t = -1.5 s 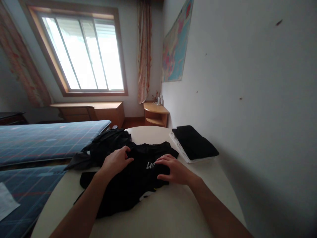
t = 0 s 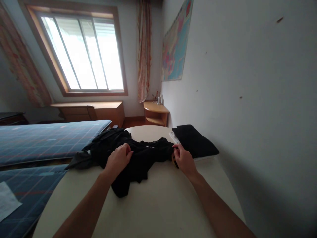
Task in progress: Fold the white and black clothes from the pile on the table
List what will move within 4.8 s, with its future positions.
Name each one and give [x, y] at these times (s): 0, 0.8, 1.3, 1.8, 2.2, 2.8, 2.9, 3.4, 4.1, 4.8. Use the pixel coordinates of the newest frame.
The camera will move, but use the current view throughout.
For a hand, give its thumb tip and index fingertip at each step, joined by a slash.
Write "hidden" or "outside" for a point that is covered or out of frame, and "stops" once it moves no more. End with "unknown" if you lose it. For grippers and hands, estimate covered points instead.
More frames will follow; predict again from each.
black T-shirt with white LIFE print: [145, 160] [153, 159] [154, 162] [148, 162] [147, 160] [147, 160] [147, 160] [153, 172] [153, 169] [152, 168]
left hand: [131, 152]/[129, 153] [135, 153]/[137, 153] [142, 181]/[143, 171] [123, 173]/[128, 165] [117, 158]/[119, 157] [117, 155]/[114, 156] [117, 155]/[116, 155] [126, 174]/[128, 180] [150, 192]/[151, 192] [154, 189]/[156, 190]
right hand: [175, 149]/[172, 147] [182, 142]/[183, 137] [169, 158]/[168, 156] [168, 169]/[166, 170] [182, 143]/[180, 141] [181, 145]/[180, 144] [181, 145]/[180, 144] [179, 156]/[181, 168] [167, 180]/[165, 181] [168, 181]/[166, 180]

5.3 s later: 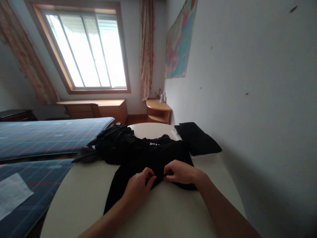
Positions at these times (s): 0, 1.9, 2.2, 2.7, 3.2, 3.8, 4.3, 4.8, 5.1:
black T-shirt with white LIFE print: [154, 161] [153, 168] [154, 178] [154, 185] [153, 192] [150, 195] [150, 193] [140, 193] [144, 194]
left hand: [153, 178]/[153, 177] [155, 206]/[161, 204] [158, 234]/outside [129, 209]/[133, 186] [118, 195]/[124, 183] [115, 208]/[114, 213] [119, 160]/[123, 154] [103, 157]/[105, 149] [141, 157]/[144, 150]
right hand: [166, 179]/[166, 180] [179, 195]/[175, 195] [188, 228]/[179, 223] [188, 207]/[182, 183] [191, 216]/[191, 213] [181, 202]/[187, 210] [173, 166]/[171, 162] [187, 143]/[184, 136] [167, 156]/[164, 150]

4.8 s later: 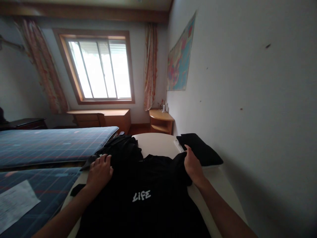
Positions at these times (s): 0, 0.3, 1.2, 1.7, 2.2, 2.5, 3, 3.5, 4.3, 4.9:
black T-shirt with white LIFE print: [144, 204] [147, 205] [149, 200] [152, 204] [153, 205] [145, 199] [142, 201] [150, 207] stops
left hand: [110, 166]/[112, 158] [145, 167]/[148, 160] [147, 152]/[150, 152] [160, 170]/[160, 161] [168, 181]/[174, 172] [193, 234]/[199, 205] [177, 195]/[179, 179] [166, 179]/[165, 169] [155, 172]/[159, 170] [159, 175]/[162, 171]
right hand: [189, 154]/[185, 147] [169, 166]/[167, 160] [176, 168]/[178, 159] [175, 169]/[176, 160] [183, 172]/[182, 173] [183, 171]/[180, 171] [183, 171]/[181, 169] [179, 168]/[178, 167] [174, 178]/[170, 177] [183, 188]/[178, 183]

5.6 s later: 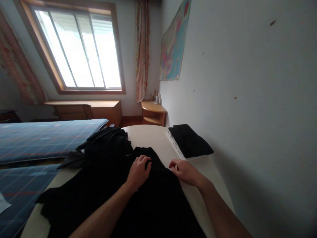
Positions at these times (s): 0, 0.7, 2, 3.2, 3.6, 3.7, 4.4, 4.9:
black T-shirt with white LIFE print: [139, 202] [138, 196] stops
left hand: [150, 163]/[151, 162] [152, 148]/[154, 148] [149, 144]/[151, 145] [145, 157]/[145, 151] [142, 155]/[144, 152] [144, 155]/[145, 151] [153, 158]/[156, 150] [149, 154]/[153, 150]
right hand: [173, 169]/[170, 169] [170, 174]/[167, 174] [166, 161]/[167, 163] [151, 153]/[152, 150] [152, 154]/[151, 149] [155, 152]/[154, 146] [161, 168]/[160, 160] [156, 177]/[156, 176]

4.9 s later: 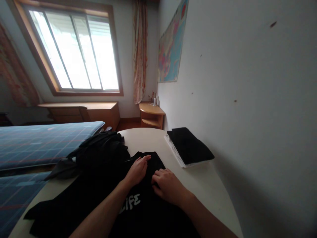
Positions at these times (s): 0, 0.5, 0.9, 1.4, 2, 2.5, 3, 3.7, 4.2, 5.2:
black T-shirt with white LIFE print: [135, 208] [135, 208] [134, 208] [135, 209] [135, 208] [136, 203] [129, 205] [117, 211] [119, 207] [119, 206]
left hand: [146, 161]/[151, 156] [149, 167]/[155, 160] [152, 169]/[155, 160] [152, 169]/[160, 160] [152, 156]/[154, 157] [146, 149]/[149, 148] [143, 148]/[140, 150] [135, 155]/[132, 149] [133, 147]/[135, 147] [135, 146]/[134, 145]
right hand: [154, 187]/[154, 185] [159, 178]/[155, 174] [172, 184]/[175, 184] [172, 187]/[170, 179] [174, 192]/[174, 187] [167, 175]/[168, 171] [156, 183]/[156, 177] [140, 216]/[132, 208] [135, 225]/[131, 200] [140, 215]/[132, 212]

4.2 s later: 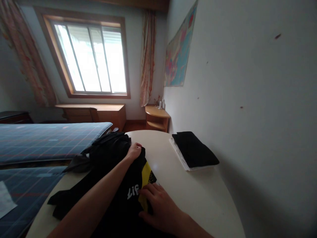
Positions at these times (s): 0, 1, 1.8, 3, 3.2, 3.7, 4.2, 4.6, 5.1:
black T-shirt with white LIFE print: [126, 202] [126, 201] [129, 201] [131, 202] [135, 202] [136, 202] [130, 203] [126, 204] [123, 207]
left hand: [140, 148]/[141, 148] [141, 147]/[140, 147] [143, 146]/[143, 146] [144, 145]/[142, 145] [147, 142]/[146, 142] [150, 142]/[149, 142] [138, 153]/[139, 150] [134, 160]/[138, 157] [114, 165]/[114, 162]
right hand: [141, 219]/[138, 196] [145, 210]/[138, 207] [152, 199]/[147, 192] [163, 182]/[161, 180] [172, 175]/[164, 170] [170, 177]/[169, 168] [156, 197]/[151, 182] [151, 197]/[145, 194] [149, 206]/[140, 184]

